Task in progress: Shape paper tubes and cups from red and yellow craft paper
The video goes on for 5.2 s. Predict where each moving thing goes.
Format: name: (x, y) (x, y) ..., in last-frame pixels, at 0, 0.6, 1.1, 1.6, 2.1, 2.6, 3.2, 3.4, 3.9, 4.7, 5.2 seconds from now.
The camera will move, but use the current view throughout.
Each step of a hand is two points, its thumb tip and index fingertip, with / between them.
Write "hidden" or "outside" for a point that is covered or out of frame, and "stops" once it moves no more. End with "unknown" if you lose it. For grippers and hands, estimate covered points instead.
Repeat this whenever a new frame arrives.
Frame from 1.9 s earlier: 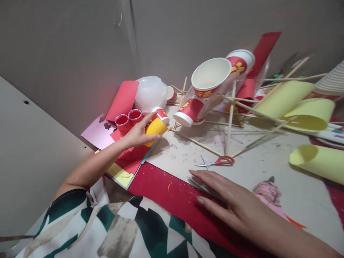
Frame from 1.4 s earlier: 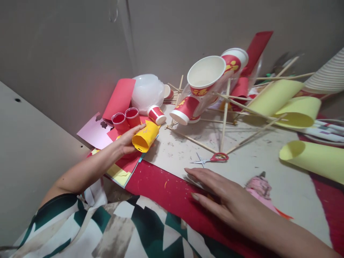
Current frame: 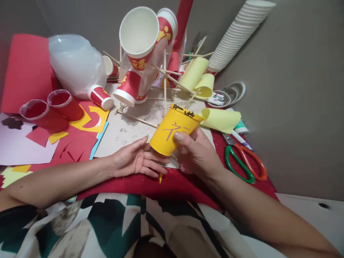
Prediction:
golden yellow paper cup with drawn character: (175, 130) (161, 145) (152, 140) (150, 137) (143, 154) (145, 139) (153, 137) (152, 141) (145, 152) (143, 145) (144, 152)
left hand: (147, 136)/(166, 155) (144, 137)/(162, 151) (140, 133)/(159, 147) (136, 130)/(156, 144) (140, 128)/(150, 143) (137, 129)/(150, 137) (142, 128)/(159, 139) (143, 128)/(159, 137) (156, 146)/(157, 139) (144, 129)/(154, 134) (148, 133)/(160, 144)
right hand: (172, 131)/(169, 117) (148, 165)/(158, 117) (156, 165)/(170, 120) (159, 150)/(155, 132) (171, 161)/(173, 129) (166, 154)/(171, 126) (169, 139)/(171, 139) (167, 137)/(170, 139) (156, 148)/(160, 152) (164, 137)/(165, 123) (158, 145)/(159, 143)

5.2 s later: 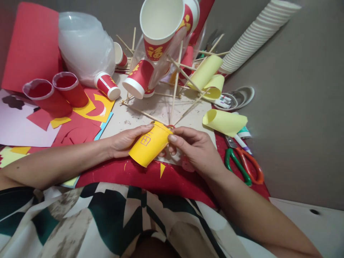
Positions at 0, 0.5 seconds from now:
golden yellow paper cup with drawn character: (150, 144) (159, 127)
left hand: (157, 125)/(167, 137) (149, 117)/(159, 128)
right hand: (168, 137)/(167, 137) (174, 129)/(174, 131)

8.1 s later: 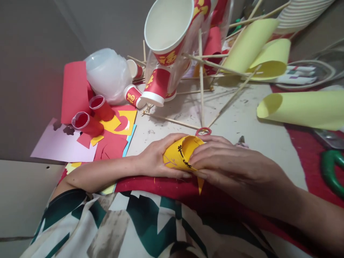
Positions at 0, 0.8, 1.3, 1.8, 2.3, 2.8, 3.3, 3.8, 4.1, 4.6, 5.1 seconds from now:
golden yellow paper cup with drawn character: (182, 153) (183, 153) (190, 167) (188, 160) (190, 157) (192, 165) (187, 147) (186, 151) (184, 151) (190, 144) (178, 142)
left hand: (190, 184)/(192, 138) (185, 176)/(185, 131) (190, 186)/(201, 147) (191, 184)/(197, 141) (192, 184)/(197, 134) (190, 189)/(197, 151) (177, 145)/(179, 137) (175, 138)/(177, 143) (176, 136)/(180, 144) (185, 167)/(186, 126) (189, 156)/(185, 133)
right hand: (196, 167)/(193, 173) (197, 163)/(200, 123) (203, 149)/(196, 156) (200, 148)/(193, 152) (208, 144)/(199, 148) (205, 148)/(196, 151) (202, 140)/(204, 135) (205, 143)/(207, 147) (204, 142)/(203, 143) (211, 142)/(216, 150) (212, 132)/(207, 129)

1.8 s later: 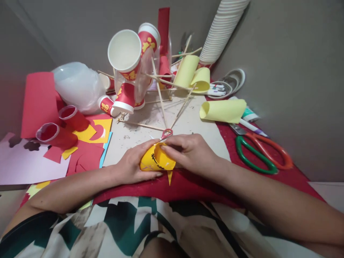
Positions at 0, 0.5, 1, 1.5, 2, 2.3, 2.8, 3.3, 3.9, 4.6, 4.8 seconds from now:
golden yellow paper cup with drawn character: (157, 158) (158, 155) (159, 161) (154, 147) (152, 150) (152, 150) (157, 145) (148, 144) (150, 148) (152, 151) (153, 154)
left hand: (161, 179)/(160, 141) (162, 178)/(160, 135) (160, 182)/(163, 149) (145, 145)/(149, 139) (143, 140)/(147, 145) (144, 138)/(150, 145) (156, 164)/(152, 129) (156, 154)/(153, 136) (155, 156)/(161, 144) (160, 146)/(157, 138) (162, 147)/(157, 140)
right hand: (164, 147)/(160, 151) (168, 142)/(164, 146) (165, 145)/(161, 149) (164, 140)/(166, 136) (167, 142)/(169, 145) (166, 141)/(165, 142) (170, 140)/(174, 145) (168, 132)/(166, 130) (164, 147)/(160, 132) (157, 151)/(164, 147) (156, 150)/(163, 147)

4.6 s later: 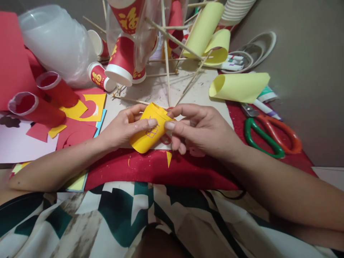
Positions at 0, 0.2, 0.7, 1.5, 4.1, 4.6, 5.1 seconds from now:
golden yellow paper cup with drawn character: (150, 128) (152, 132) (153, 132) (67, 91) (74, 90) stops
pale yellow paper tube: (239, 87) (239, 87) (239, 87) (239, 87) (239, 87) (230, 91) (195, 102)
left hand: (162, 122)/(157, 114) (164, 123)/(156, 117) (156, 119)/(155, 117) (83, 98)/(71, 84) (153, 168)/(153, 162) (153, 165)/(154, 160) (141, 152)/(148, 136)
right hand: (158, 127)/(165, 124) (157, 126)/(165, 124) (161, 124)/(164, 121) (161, 130)/(158, 125) (256, 79)/(280, 57) (238, 78)/(265, 59) unknown

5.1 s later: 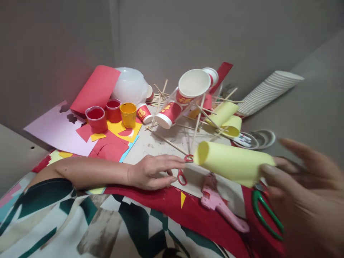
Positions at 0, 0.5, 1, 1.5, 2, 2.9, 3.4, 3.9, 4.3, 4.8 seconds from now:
pale yellow paper tube: (216, 158) (187, 155) (181, 149) (185, 155) (176, 141) (181, 147) (188, 157) (190, 158) (190, 156) (204, 150)
pink hot glue gun: (213, 199) (213, 199) (213, 199) (213, 199) (213, 199) (229, 163) (223, 157) stops
left hand: (173, 180)/(185, 170) (177, 166)/(179, 158) (180, 150)/(173, 154) (185, 158)/(177, 158) (173, 146)/(169, 149) (172, 150)/(172, 149) (183, 156)/(177, 155) (178, 153)/(172, 153) (180, 151)/(172, 153) (173, 139)/(174, 139)

